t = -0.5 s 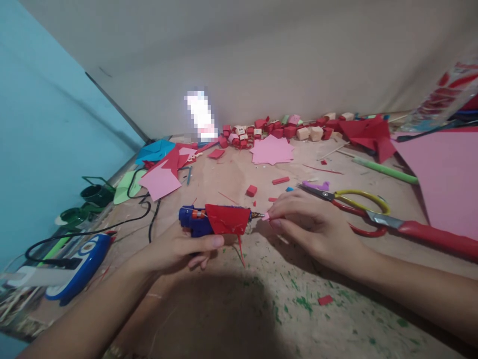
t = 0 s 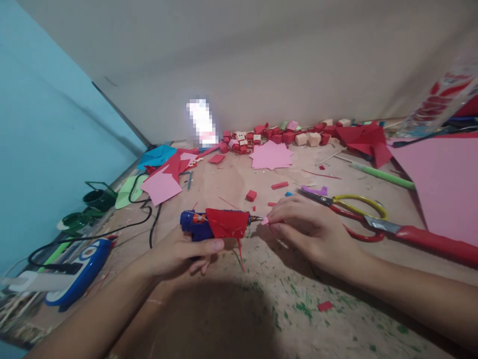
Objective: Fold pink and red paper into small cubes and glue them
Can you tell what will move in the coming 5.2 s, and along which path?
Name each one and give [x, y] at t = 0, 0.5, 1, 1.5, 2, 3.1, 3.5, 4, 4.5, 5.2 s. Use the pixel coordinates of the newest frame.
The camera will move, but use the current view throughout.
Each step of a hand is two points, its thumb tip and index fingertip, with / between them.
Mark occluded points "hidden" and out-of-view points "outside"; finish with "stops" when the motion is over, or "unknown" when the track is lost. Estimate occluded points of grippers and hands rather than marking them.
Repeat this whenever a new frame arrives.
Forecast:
blue hot glue gun: [215, 224] [214, 225] [215, 225] [215, 225] [215, 225] [198, 202] [195, 204] [192, 208] stops
small pink paper cube: [266, 221] [266, 221] [266, 221] [266, 221] [266, 221] [283, 208] [286, 207] [289, 207] [285, 209] [272, 219]
small red paper cube: [251, 195] [251, 195] [251, 195] [251, 195] [251, 195] [251, 195] [251, 195] [253, 196] [257, 212] [255, 216]
left hand: [228, 243]/[205, 264] [228, 243]/[207, 263] [229, 242]/[204, 265] [227, 243]/[205, 263] [228, 244]/[207, 262] [210, 209]/[209, 208] [195, 213]/[195, 194] [263, 203]/[263, 192] [259, 210]/[250, 206] [257, 211]/[256, 206]
right hand: [275, 222]/[267, 228] [277, 221]/[268, 229] [276, 221]/[268, 228] [277, 222]/[268, 227] [276, 222]/[269, 229] [289, 204]/[285, 203] [291, 202]/[284, 201] [293, 202]/[286, 202] [295, 211]/[287, 214] [287, 218]/[276, 222]

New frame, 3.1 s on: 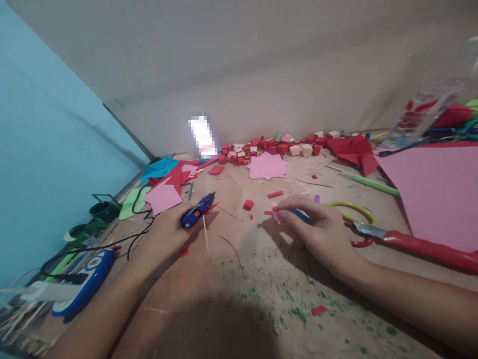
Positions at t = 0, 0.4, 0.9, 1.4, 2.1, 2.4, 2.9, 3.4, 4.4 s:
small pink paper cube: [276, 215] [278, 215] [281, 215] [276, 217] [265, 226] [265, 224] [264, 225] [264, 225] [268, 231]
small red paper cube: [248, 204] [248, 204] [249, 204] [251, 220] [250, 224] [246, 227] [246, 231] [249, 226] [252, 228]
left hand: [209, 218]/[208, 217] [195, 223]/[195, 204] [258, 212]/[258, 201] [253, 218]/[246, 214] [251, 219]/[251, 215] [254, 229]/[253, 220] [255, 230]/[256, 228] [258, 234]/[258, 218] [256, 233]/[250, 218]
right hand: [281, 212]/[277, 211] [283, 210]/[277, 210] [285, 210]/[278, 210] [286, 218]/[279, 222] [279, 225]/[269, 229] [280, 223]/[272, 228] [280, 223]/[271, 229] [276, 223]/[270, 229] [273, 228]/[269, 233]

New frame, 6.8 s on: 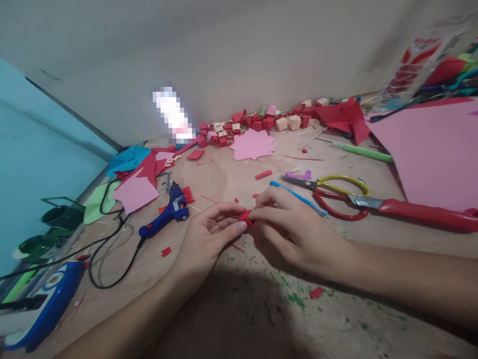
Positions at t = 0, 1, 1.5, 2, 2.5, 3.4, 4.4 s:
small red paper cube: [246, 218] [238, 209] [239, 206] [237, 207] [241, 210] [253, 225] [247, 227]
left hand: [252, 223]/[245, 212] [241, 212]/[231, 210] [242, 210]/[236, 207] [241, 210]/[232, 208] [235, 213]/[233, 209] [251, 234]/[258, 225] [244, 229]/[253, 217]
right hand: [260, 222]/[248, 228] [256, 231]/[245, 230] [252, 232]/[245, 226] [258, 221]/[244, 213] [263, 224]/[257, 208] [258, 225]/[249, 225] [246, 226]/[238, 212]

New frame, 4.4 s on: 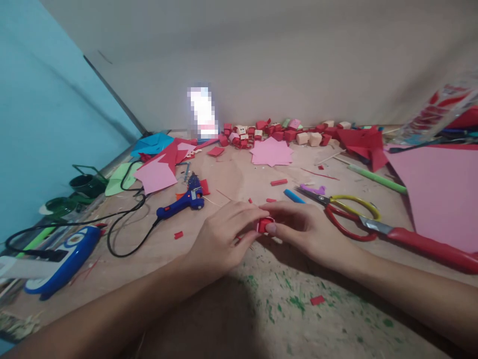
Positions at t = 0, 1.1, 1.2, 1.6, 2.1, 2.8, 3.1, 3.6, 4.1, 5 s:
small pink paper cube: [267, 225] [269, 227] [263, 224] [264, 223] [256, 208] [258, 207] [261, 207] stops
small red paper cube: [263, 226] [260, 230] [252, 227] [259, 225] hidden hidden hidden hidden hidden hidden
left hand: [259, 228]/[271, 219] [251, 226]/[272, 216] [250, 224]/[273, 212] [256, 228]/[276, 198] [246, 206]/[254, 196] [245, 204]/[252, 199] [245, 203]/[252, 199] [247, 205]/[253, 201] [248, 206]/[254, 203] [248, 206]/[257, 202]
right hand: [262, 226]/[254, 212] [267, 216]/[260, 224] [269, 213]/[264, 215] [261, 218]/[257, 211] [262, 210]/[259, 201] [275, 209]/[260, 204] [277, 208]/[261, 204] [278, 207]/[261, 206] [273, 206]/[259, 195] [267, 210]/[257, 198]

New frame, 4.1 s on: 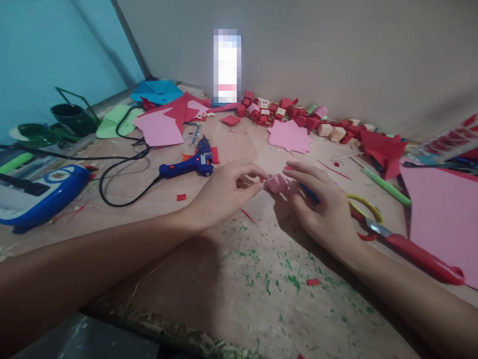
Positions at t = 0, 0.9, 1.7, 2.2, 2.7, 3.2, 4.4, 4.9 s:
irregular pink paper offcut: [160, 129] [160, 129] [160, 129] [160, 129] [160, 129] [160, 129] [171, 89] [184, 111]
left hand: [265, 183]/[272, 182] [267, 184]/[276, 182] [283, 216]/[288, 218] [287, 229]/[290, 223] [286, 224]/[290, 216] [283, 205]/[287, 201] [167, 83]/[162, 79] [182, 98]/[179, 93]
right hand: [291, 189]/[279, 175] [283, 192]/[274, 178] [292, 217]/[277, 200] [293, 216]/[278, 202] [296, 215]/[279, 199] [294, 210]/[281, 195] [289, 212]/[271, 204] [292, 215]/[273, 209]

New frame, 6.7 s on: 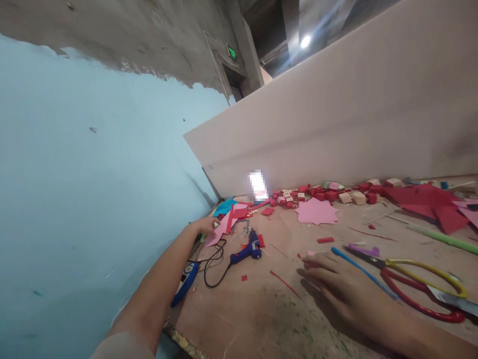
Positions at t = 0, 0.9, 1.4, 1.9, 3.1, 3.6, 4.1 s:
square pink paper sheet: hidden [295, 309] [349, 352] outside stops
red-handled craft knife: [463, 304] [463, 304] [436, 307] outside [305, 319] [320, 328] [338, 339]
right hand: [312, 281]/[298, 276] [351, 276]/[334, 268] [429, 298]/[416, 285] [475, 322]/[468, 304] [342, 346]/[309, 316] unknown

